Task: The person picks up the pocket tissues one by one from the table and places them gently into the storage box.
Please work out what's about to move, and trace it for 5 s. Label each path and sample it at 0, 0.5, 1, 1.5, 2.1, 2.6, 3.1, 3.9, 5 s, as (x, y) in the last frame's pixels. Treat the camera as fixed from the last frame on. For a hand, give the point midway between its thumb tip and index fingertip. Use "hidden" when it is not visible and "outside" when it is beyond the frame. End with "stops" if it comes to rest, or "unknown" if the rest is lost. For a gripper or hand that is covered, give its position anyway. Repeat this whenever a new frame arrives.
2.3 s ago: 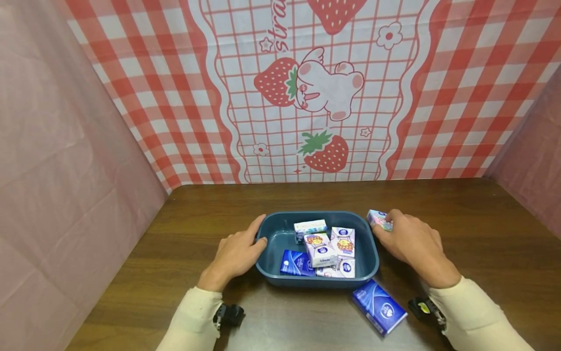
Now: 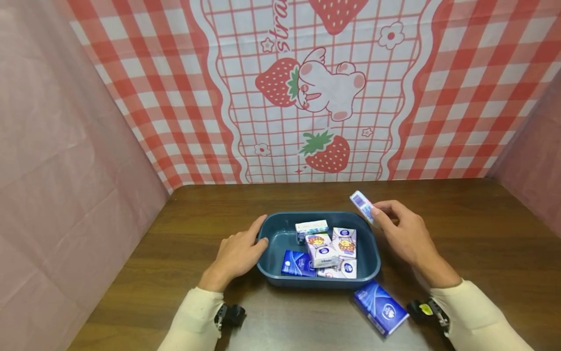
pastel cartoon tissue pack: (364, 207) (356, 209) (352, 211) (345, 215) (342, 217) (335, 224) (327, 230) (315, 243) (315, 248)
right hand: (377, 208) (370, 212) (365, 212) (358, 216) (355, 219) (346, 224) (336, 233) (321, 247) (334, 238)

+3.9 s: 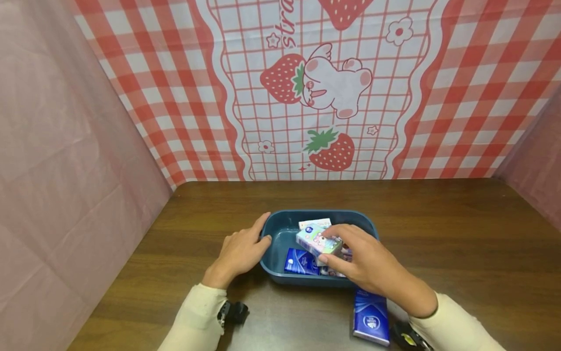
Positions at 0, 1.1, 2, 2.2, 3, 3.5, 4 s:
pastel cartoon tissue pack: (318, 242) (318, 247) (309, 248) (303, 249) (293, 248) stops
right hand: (325, 246) (338, 237) (330, 244) (330, 246) (331, 248) (334, 246) (337, 246)

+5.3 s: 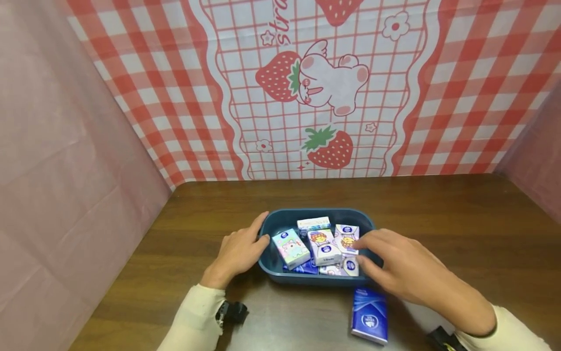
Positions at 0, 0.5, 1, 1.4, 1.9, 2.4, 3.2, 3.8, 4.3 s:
dark blue tissue pack: (370, 315) (370, 315) (370, 315) (370, 315) (369, 315) (373, 314) (379, 314) (395, 290) (400, 281)
right hand: (359, 255) (375, 257) (384, 266) (383, 286) (377, 298) (380, 299) (384, 299) (401, 277) (405, 268)

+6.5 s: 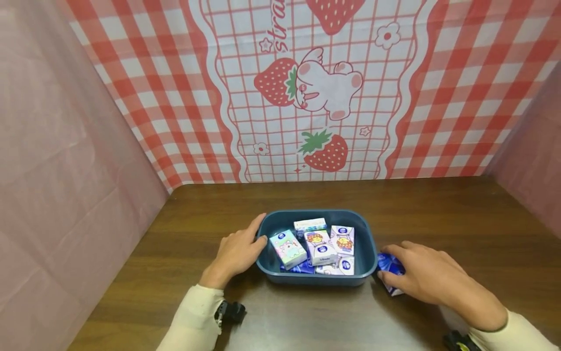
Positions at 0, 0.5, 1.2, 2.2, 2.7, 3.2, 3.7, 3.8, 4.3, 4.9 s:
dark blue tissue pack: (393, 273) (392, 262) (392, 255) (392, 246) (388, 240) (382, 235) (366, 231) (363, 231) (358, 230) (350, 228)
right hand: (383, 263) (383, 250) (384, 244) (386, 236) (383, 230) (376, 223) (363, 221) (360, 221) (354, 219) (348, 219)

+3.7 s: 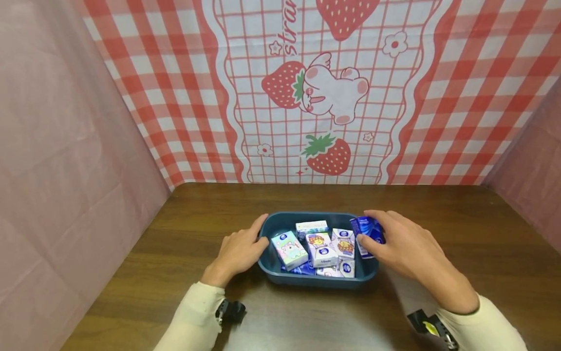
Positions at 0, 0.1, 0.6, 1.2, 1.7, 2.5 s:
dark blue tissue pack: (368, 235) (365, 234) (360, 233) (352, 232) (349, 235) hidden
right hand: (365, 225) (362, 225) (357, 222) (350, 222) (348, 225) unknown

